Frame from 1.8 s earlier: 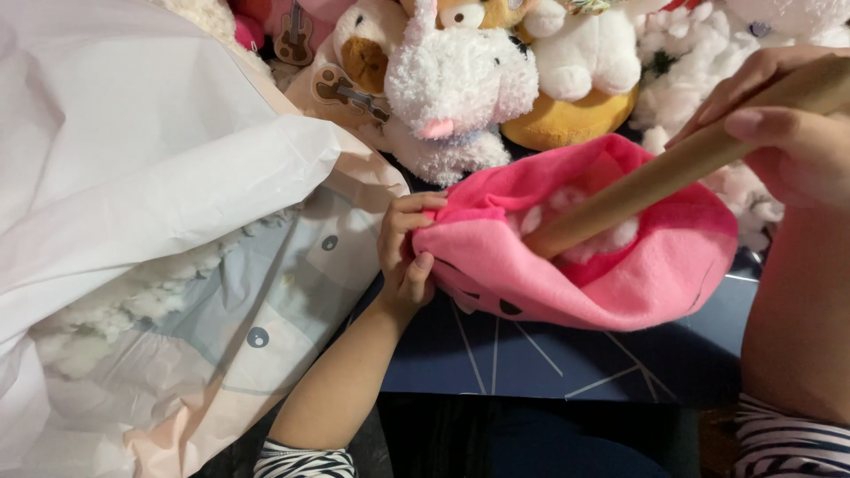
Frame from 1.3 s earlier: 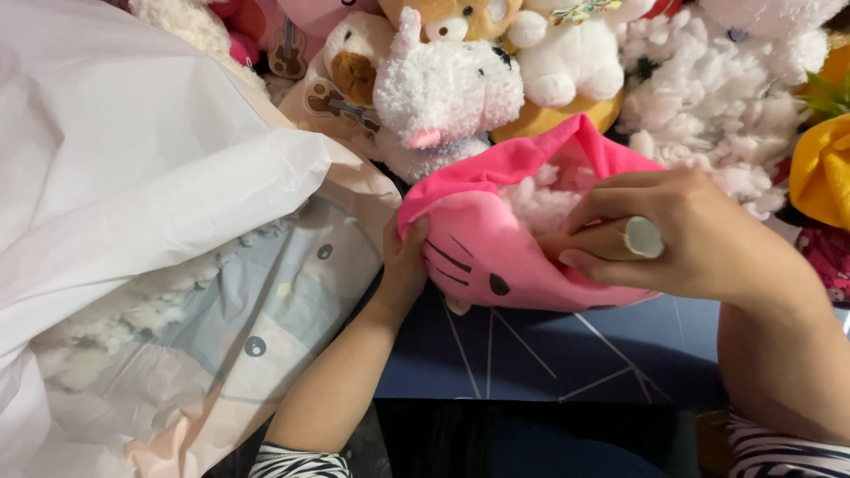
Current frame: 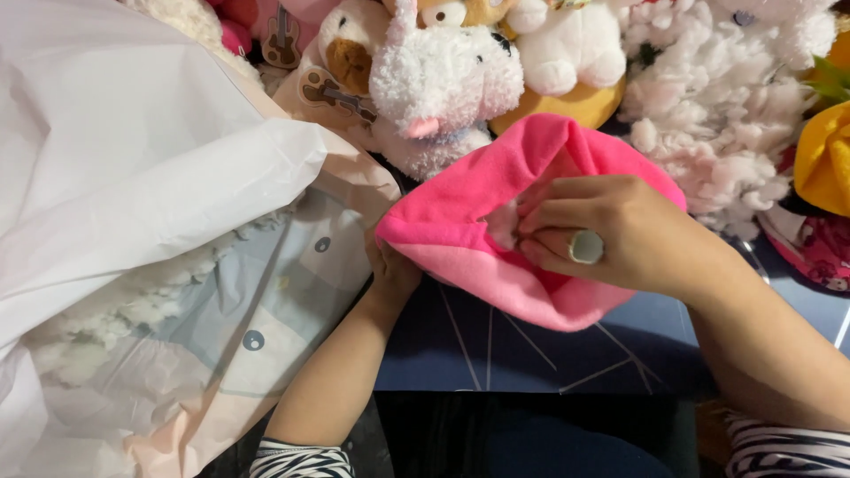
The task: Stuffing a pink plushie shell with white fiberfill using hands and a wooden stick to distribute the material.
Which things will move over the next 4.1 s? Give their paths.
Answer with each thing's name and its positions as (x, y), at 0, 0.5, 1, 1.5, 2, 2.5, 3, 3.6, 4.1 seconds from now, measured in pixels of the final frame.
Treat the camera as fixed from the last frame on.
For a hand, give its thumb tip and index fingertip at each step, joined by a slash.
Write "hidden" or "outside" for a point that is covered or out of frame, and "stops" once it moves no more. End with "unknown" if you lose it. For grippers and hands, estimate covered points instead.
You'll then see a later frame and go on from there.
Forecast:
pink Hello Kitty plushie shell: (525, 223) (534, 225) (547, 232) (534, 234) (527, 236) (535, 254) (529, 263) (542, 298) (556, 295)
wooden stick: (564, 244) (669, 231) (538, 274) (675, 213) (632, 242) (684, 236) (652, 247) (674, 230) (709, 246)
left hand: (409, 230)/(414, 190) (412, 240)/(410, 184) (448, 231)/(442, 197) (413, 220)/(423, 212) (408, 223)/(412, 226) (404, 225)/(411, 219) (403, 238)/(415, 223) (461, 171)/(468, 170) (597, 361)/(582, 279)
right hand: (538, 258)/(533, 242) (736, 230)/(713, 208) (504, 291)/(491, 269) (658, 243)/(654, 208) (630, 270)/(615, 241) (683, 279)/(664, 247) (643, 273)/(623, 244) (630, 252)/(627, 249) (695, 234)/(690, 242)

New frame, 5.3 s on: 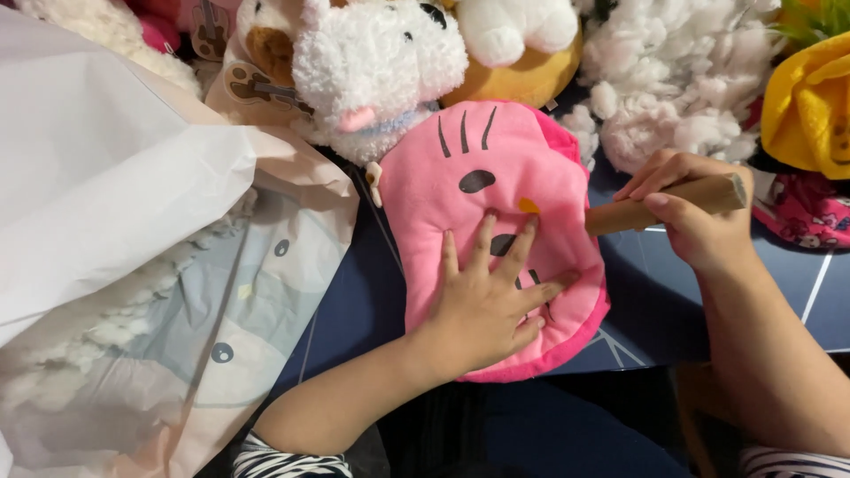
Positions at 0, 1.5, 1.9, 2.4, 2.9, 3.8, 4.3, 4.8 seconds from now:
wooden stick: (651, 208) (668, 181) (628, 200) (674, 185) (581, 226) (709, 146) (669, 187) (577, 159)
left hand: (546, 317)/(566, 277) (541, 347)/(529, 243) (544, 341)/(527, 239) (543, 346)/(532, 241) (545, 338)/(525, 249) (485, 242)/(477, 177) (482, 245)/(466, 173) (490, 259)/(483, 176)
right hand: (649, 198)/(640, 199) (690, 129)/(713, 128) (645, 151)/(670, 143) (667, 153)/(681, 145) (558, 242)/(564, 233) (765, 112)/(788, 133) (660, 198)/(656, 175) (549, 165)/(539, 150)

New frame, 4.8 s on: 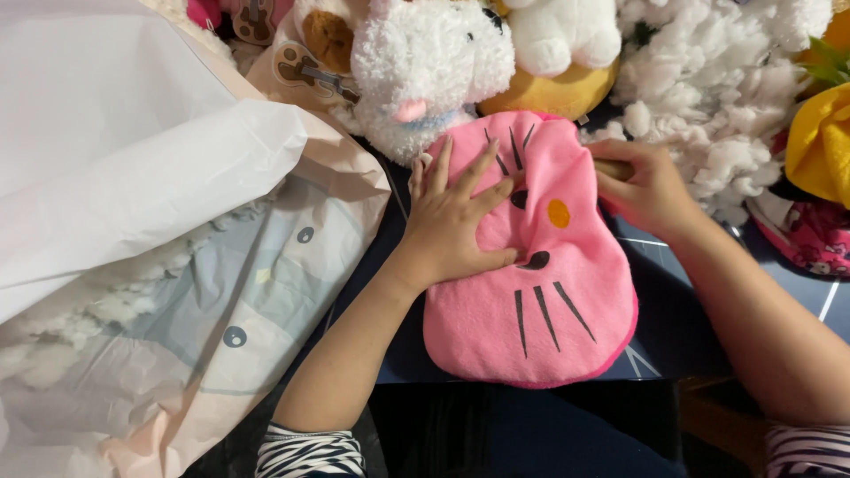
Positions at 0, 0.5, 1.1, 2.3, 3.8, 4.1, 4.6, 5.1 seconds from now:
pink Hello Kitty plushie shell: (529, 250) (531, 248) (532, 255) (528, 248) (543, 271) stops
wooden stick: (611, 170) (677, 149) (609, 180) (666, 169) (669, 177) (605, 201) (600, 202) (640, 172)
left hand: (522, 258)/(523, 176) (526, 253)/(520, 171) (528, 259)/(529, 188) (421, 163)/(424, 134) (495, 222)/(470, 153) (509, 222)/(482, 160) (522, 252)/(505, 175) (520, 240)/(492, 160)
right hand: (583, 173)/(574, 159) (675, 152)/(673, 131) (591, 177)/(580, 157) (681, 169)/(679, 148) (656, 183)/(647, 167) (577, 214)/(561, 199) (566, 218)/(564, 199) (632, 174)/(624, 156)

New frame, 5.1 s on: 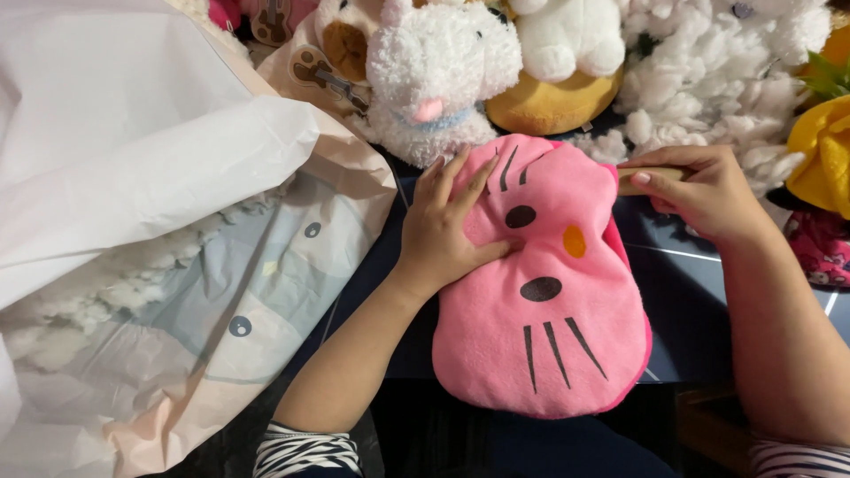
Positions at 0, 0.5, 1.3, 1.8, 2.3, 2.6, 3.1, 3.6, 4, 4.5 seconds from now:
wooden stick: (640, 179) (633, 186) (583, 193) (621, 178) (610, 198) (620, 194) (640, 185) (738, 209) (731, 216) (706, 210)
left hand: (522, 242)/(496, 163) (514, 240)/(464, 150) (524, 278)/(514, 194) (518, 255)/(503, 170) (522, 254)/(502, 172) (538, 256)/(517, 169) (535, 259)/(519, 173) (548, 253)/(541, 190) (574, 324)/(580, 231) (569, 297)/(569, 233)
right hand: (633, 181)/(625, 164) (618, 190)/(614, 172) (547, 199)/(553, 187) (594, 185)/(595, 171) (576, 214)/(567, 200) (574, 217)/(571, 205) (610, 202)/(602, 201) (784, 217)/(787, 214) (783, 233)/(785, 238) (756, 232)/(759, 233)

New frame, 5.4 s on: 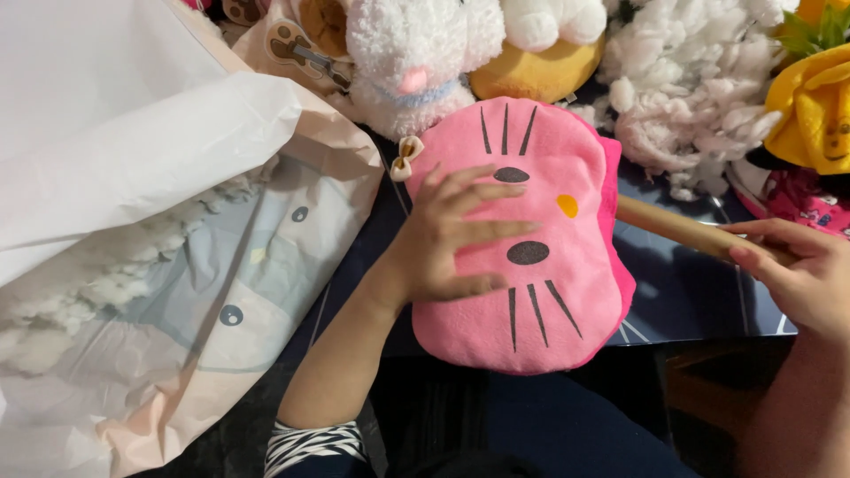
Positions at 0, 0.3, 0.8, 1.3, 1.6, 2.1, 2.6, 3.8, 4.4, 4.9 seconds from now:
pink Hello Kitty plushie shell: (518, 235) (515, 233) (512, 233) (512, 232) (512, 233) (518, 233) (520, 238) (517, 237) (511, 240) (514, 213)
wooden stick: (693, 235) (682, 246) (675, 220) (635, 241) (634, 239) (631, 237) (628, 235) (645, 253) (599, 291) (590, 271)
left hand: (502, 265)/(520, 225) (523, 291)/(534, 245) (518, 274)/(536, 234) (526, 279)/(545, 222) (539, 286)/(550, 227) (544, 282)/(546, 205) (541, 285)/(539, 195) (476, 293)/(427, 227) (479, 295)/(439, 236) (501, 326)/(413, 251)
right hand: (727, 239)/(725, 223) (708, 254)/(702, 239) (698, 229)/(684, 212) (634, 244)/(617, 223) (573, 240)/(572, 244) (569, 254)/(565, 243) (599, 246)/(585, 240) (636, 261)/(618, 254) (586, 304)/(612, 307) (578, 278)/(597, 285)

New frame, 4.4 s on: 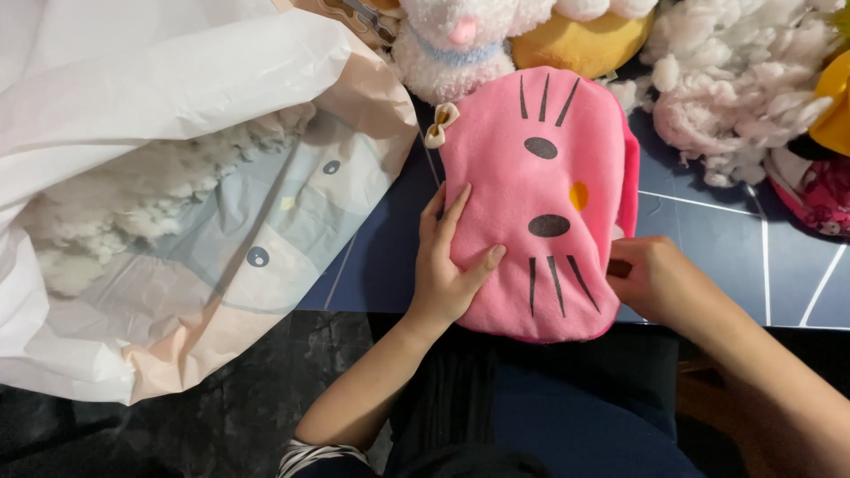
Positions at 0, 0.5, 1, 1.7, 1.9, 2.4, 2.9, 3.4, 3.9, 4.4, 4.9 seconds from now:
pink Hello Kitty plushie shell: (538, 206) (542, 184) (570, 178) (543, 188) (539, 192) (559, 193) (563, 198) (555, 199) (544, 196) (604, 135) (624, 164)
wooden stick: (619, 268) (611, 249) (707, 218) (756, 215) (769, 214) (795, 212) (704, 185) (716, 195) stops
left hand: (502, 254)/(468, 193) (517, 293)/(439, 210) (496, 273)/(454, 202) (496, 278)/(474, 202) (504, 287)/(500, 220) (503, 280)/(504, 224) (553, 271)/(556, 211) (537, 278)/(545, 202) (515, 258)/(471, 173) (514, 243)/(475, 143) (521, 162)/(516, 146)
right hand: (603, 282)/(630, 285) (598, 256)/(617, 263) (659, 236)/(650, 214) (622, 226)/(644, 232) (637, 238)/(658, 220) (810, 233)/(791, 224) (727, 225)/(744, 209) (556, 277)/(540, 232) (619, 258)/(625, 207) (652, 234)/(718, 158) (667, 209)/(738, 89)

